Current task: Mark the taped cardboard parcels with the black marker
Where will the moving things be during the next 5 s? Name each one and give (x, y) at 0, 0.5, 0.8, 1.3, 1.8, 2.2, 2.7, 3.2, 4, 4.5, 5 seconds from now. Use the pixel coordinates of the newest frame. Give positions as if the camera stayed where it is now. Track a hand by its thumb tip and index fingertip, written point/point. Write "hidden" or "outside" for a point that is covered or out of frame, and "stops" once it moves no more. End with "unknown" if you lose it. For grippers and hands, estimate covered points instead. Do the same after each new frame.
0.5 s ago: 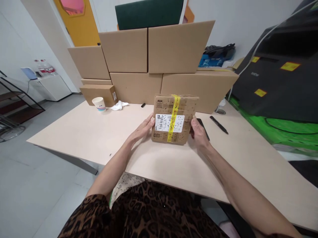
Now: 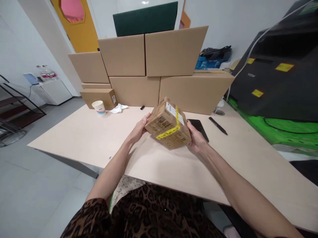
small cardboard parcel with yellow tape: (168, 124) (166, 127) (168, 129) (168, 120) (165, 120) (171, 119) (165, 126) (178, 128) (176, 129) (173, 125) (172, 127)
left hand: (146, 116)/(152, 113) (148, 122)/(147, 106) (156, 124)/(158, 115) (154, 121)/(145, 112) (154, 122)/(153, 114) (145, 117)/(148, 110) (148, 121)/(155, 111) (160, 134)/(164, 117) (160, 130)/(158, 112) (157, 124)/(156, 114) (146, 116)/(155, 116)
right hand: (186, 120)/(178, 123) (171, 133)/(170, 131) (177, 127)/(173, 126) (186, 121)/(177, 119) (187, 119)/(181, 121) (185, 119)/(179, 121) (182, 121)/(176, 123) (182, 122)/(175, 123) (196, 121)/(185, 119) (195, 120)/(186, 119) (192, 117)/(181, 120)

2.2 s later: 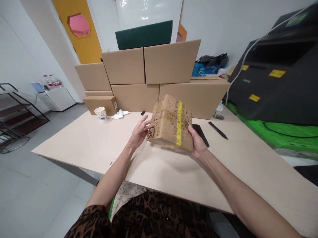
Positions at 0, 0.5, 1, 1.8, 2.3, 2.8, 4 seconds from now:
small cardboard parcel with yellow tape: (170, 124) (165, 131) (178, 134) (176, 134) (173, 130) (172, 132) (170, 132)
left hand: (145, 123)/(149, 116) (148, 126)/(156, 117) (160, 139)/(164, 123) (160, 136)/(158, 118) (157, 129)/(156, 119) (147, 121)/(156, 122) (155, 130)/(159, 123)
right hand: (185, 125)/(178, 127) (181, 127)/(176, 128) (182, 128)/(175, 128) (195, 126)/(184, 125) (194, 125)/(185, 124) (191, 123)/(180, 125) (182, 127)/(178, 128)

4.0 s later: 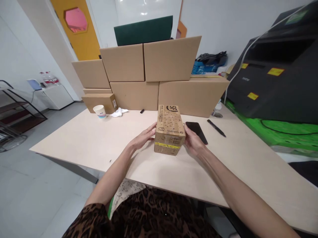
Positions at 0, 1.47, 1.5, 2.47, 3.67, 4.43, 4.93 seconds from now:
small cardboard parcel with yellow tape: (169, 130) (167, 126) (166, 125) (172, 120) (174, 137) (166, 142) (167, 134)
left hand: (155, 128)/(158, 120) (142, 120)/(154, 115) (140, 119)/(154, 115) unknown
right hand: (181, 125)/(178, 126) (190, 120)/(183, 124) (190, 121)/(183, 125) (185, 125)/(184, 133) (193, 133)/(178, 122) (185, 127)/(174, 125) (213, 129)/(211, 127)

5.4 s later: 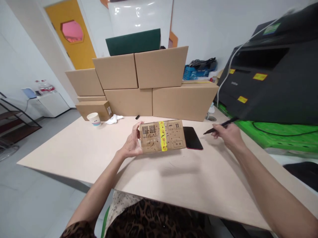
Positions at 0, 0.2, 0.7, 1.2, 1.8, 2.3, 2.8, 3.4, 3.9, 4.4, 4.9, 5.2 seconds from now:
black marker: (220, 126) (229, 125) (220, 141) (212, 151) (203, 153) (205, 152) (211, 150) (213, 151) (208, 152) (212, 149) (209, 136) (212, 141)
right hand: (212, 125)/(214, 128) (230, 118)/(221, 124) (199, 138)/(206, 137) (184, 142)/(190, 142) (180, 139)/(183, 142) (182, 141)/(187, 143) (187, 138)/(191, 141) (188, 135)/(193, 140) (184, 139)/(189, 143) (186, 135)/(190, 140) (212, 136)/(205, 131) (216, 140)/(210, 137)

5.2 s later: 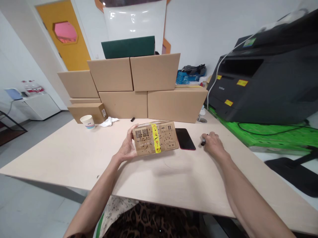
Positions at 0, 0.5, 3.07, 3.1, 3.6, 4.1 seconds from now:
small cardboard parcel with yellow tape: (156, 138) (154, 137) (145, 134) stops
black smartphone: (185, 139) (185, 139) (166, 143) stops
black marker: (204, 141) hidden (213, 146) stops
right hand: (208, 141)/(202, 138) (190, 136)/(191, 130) (171, 146)/(173, 134) stops

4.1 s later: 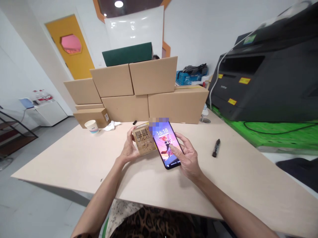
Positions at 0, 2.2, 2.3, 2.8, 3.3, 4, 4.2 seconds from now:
small cardboard parcel with yellow tape: (147, 139) hidden (151, 136) (149, 135) (140, 130) (138, 131) (145, 133)
black smartphone: (167, 143) (184, 139) stops
black marker: (216, 147) (216, 147) (216, 147) (216, 147) (218, 146) (174, 137) (175, 138)
right hand: (171, 146)/(173, 134) (184, 144)/(193, 135) (184, 144)/(193, 135) (182, 141)/(188, 134) (214, 144)/(221, 139) (171, 138)/(170, 133) (170, 129)/(163, 130)

